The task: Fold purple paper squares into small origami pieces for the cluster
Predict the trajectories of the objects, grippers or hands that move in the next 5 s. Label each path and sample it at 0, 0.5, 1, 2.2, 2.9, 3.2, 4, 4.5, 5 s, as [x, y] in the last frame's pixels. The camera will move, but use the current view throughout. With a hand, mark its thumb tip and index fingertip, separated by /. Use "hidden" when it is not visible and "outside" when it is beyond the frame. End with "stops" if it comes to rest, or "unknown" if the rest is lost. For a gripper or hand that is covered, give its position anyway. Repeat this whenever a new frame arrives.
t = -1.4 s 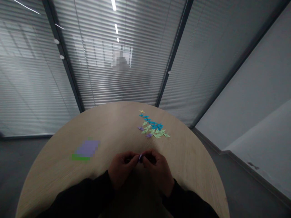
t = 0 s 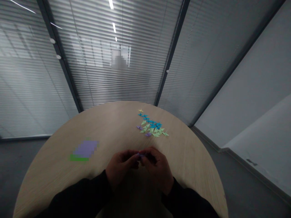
left hand: [141, 155]/[142, 156] [140, 153]/[140, 158] [140, 154]/[139, 155] [139, 154]/[138, 158] [143, 158]/[141, 163] [143, 159]/[142, 165] [140, 158]/[140, 165] [135, 155]/[136, 162] [134, 154]/[136, 155]
right hand: [143, 157]/[139, 155] [141, 156]/[139, 154] [141, 152]/[141, 155] [140, 155]/[140, 159] [142, 151]/[141, 156] [142, 152]/[142, 157] [143, 151]/[142, 157] [140, 155]/[140, 159] [142, 155]/[142, 161]

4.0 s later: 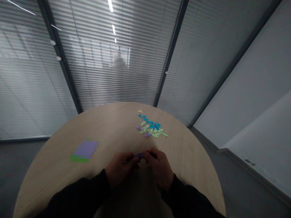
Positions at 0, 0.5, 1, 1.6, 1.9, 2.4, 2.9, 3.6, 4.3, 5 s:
small folded purple paper: [140, 156] [138, 157] [138, 157] [136, 160] [137, 161] [137, 161] stops
left hand: [140, 158]/[139, 165] [135, 155]/[135, 162] [134, 154]/[136, 155] [132, 162]/[135, 163] [134, 163]/[134, 164] [134, 162]/[134, 163] [133, 161]/[133, 159] [132, 158]/[137, 160] [133, 161]/[135, 161] [134, 162]/[135, 162]
right hand: [142, 151]/[142, 157] [140, 155]/[140, 159] [142, 155]/[141, 161] [141, 164]/[137, 163] [138, 166]/[137, 165] [138, 164]/[137, 163] [138, 162]/[138, 162] [141, 160]/[135, 160] [140, 163]/[137, 162] [139, 163]/[137, 162]

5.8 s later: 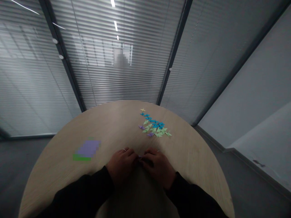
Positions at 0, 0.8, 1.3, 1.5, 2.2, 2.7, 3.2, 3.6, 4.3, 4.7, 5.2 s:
small folded purple paper: [140, 158] [139, 158] [139, 157] [138, 158] [140, 158] [140, 160] [140, 162] [141, 158] [140, 161] stops
left hand: [137, 159]/[137, 160] [137, 158]/[136, 160] [134, 155]/[137, 153] [128, 157]/[136, 156] [135, 163]/[140, 161] [136, 163]/[139, 161] [136, 161]/[138, 161] [137, 158]/[140, 155] [139, 164]/[142, 161] [138, 163]/[140, 163] [138, 164]/[139, 163]
right hand: [142, 161]/[140, 161] [142, 160]/[142, 161] [144, 160]/[138, 157] [143, 160]/[140, 154] [142, 163]/[138, 161] [141, 165]/[139, 160] [142, 167]/[140, 163] [144, 160]/[141, 157] [143, 170]/[142, 165] [143, 169]/[141, 166] [142, 164]/[141, 162]

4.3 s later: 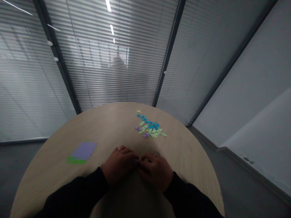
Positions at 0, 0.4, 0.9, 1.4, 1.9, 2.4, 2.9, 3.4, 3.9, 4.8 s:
left hand: [135, 164]/[138, 161] [134, 164]/[136, 163] [134, 164]/[135, 163] [133, 165]/[135, 161] [130, 164]/[134, 166] [134, 158]/[135, 163] [137, 158]/[138, 156] [134, 161]/[134, 163] stops
right hand: [139, 170]/[138, 166] [139, 169]/[137, 166] [138, 164]/[137, 163] [139, 168]/[135, 168] [139, 169]/[136, 169] [139, 159]/[136, 161] [139, 159]/[138, 158] [139, 163]/[137, 163] [139, 167]/[139, 165] [139, 163]/[140, 164]

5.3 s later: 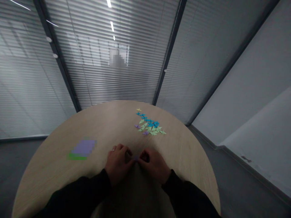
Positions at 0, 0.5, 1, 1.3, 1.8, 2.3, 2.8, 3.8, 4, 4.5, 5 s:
left hand: [134, 159]/[131, 156] [133, 157]/[133, 157] [133, 157]/[134, 157] [133, 162]/[133, 165] [131, 161]/[132, 161] [131, 160]/[131, 160] [131, 159]/[130, 159] [130, 161]/[133, 161] stops
right hand: [139, 160]/[141, 159] [139, 161]/[136, 155] [140, 162]/[137, 162] [138, 165]/[136, 163] [136, 163]/[136, 163] stops

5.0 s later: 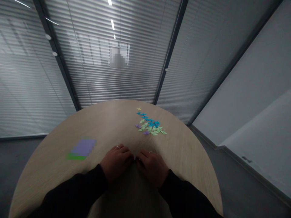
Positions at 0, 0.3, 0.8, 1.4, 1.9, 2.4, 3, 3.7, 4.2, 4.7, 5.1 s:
small folded purple paper: [135, 158] [135, 157] [135, 160] [135, 157] [135, 156] [135, 158] [134, 154] [139, 152] stops
left hand: [131, 158]/[132, 160] [131, 158]/[132, 159] [131, 159]/[133, 160] [132, 157]/[132, 160] [132, 154]/[131, 155] [130, 158]/[133, 160] [133, 156]/[133, 150] [136, 155]/[138, 153] [134, 154]/[138, 153] [134, 152]/[135, 153] [134, 155]/[136, 156]
right hand: [138, 161]/[136, 161] [137, 160]/[136, 160] [137, 158]/[136, 161] [137, 160]/[136, 160] [137, 157]/[135, 158] [138, 160]/[136, 160] [141, 156]/[140, 159] [141, 155]/[139, 154] [140, 154]/[142, 152] [141, 153]/[145, 152] [140, 154]/[143, 149]

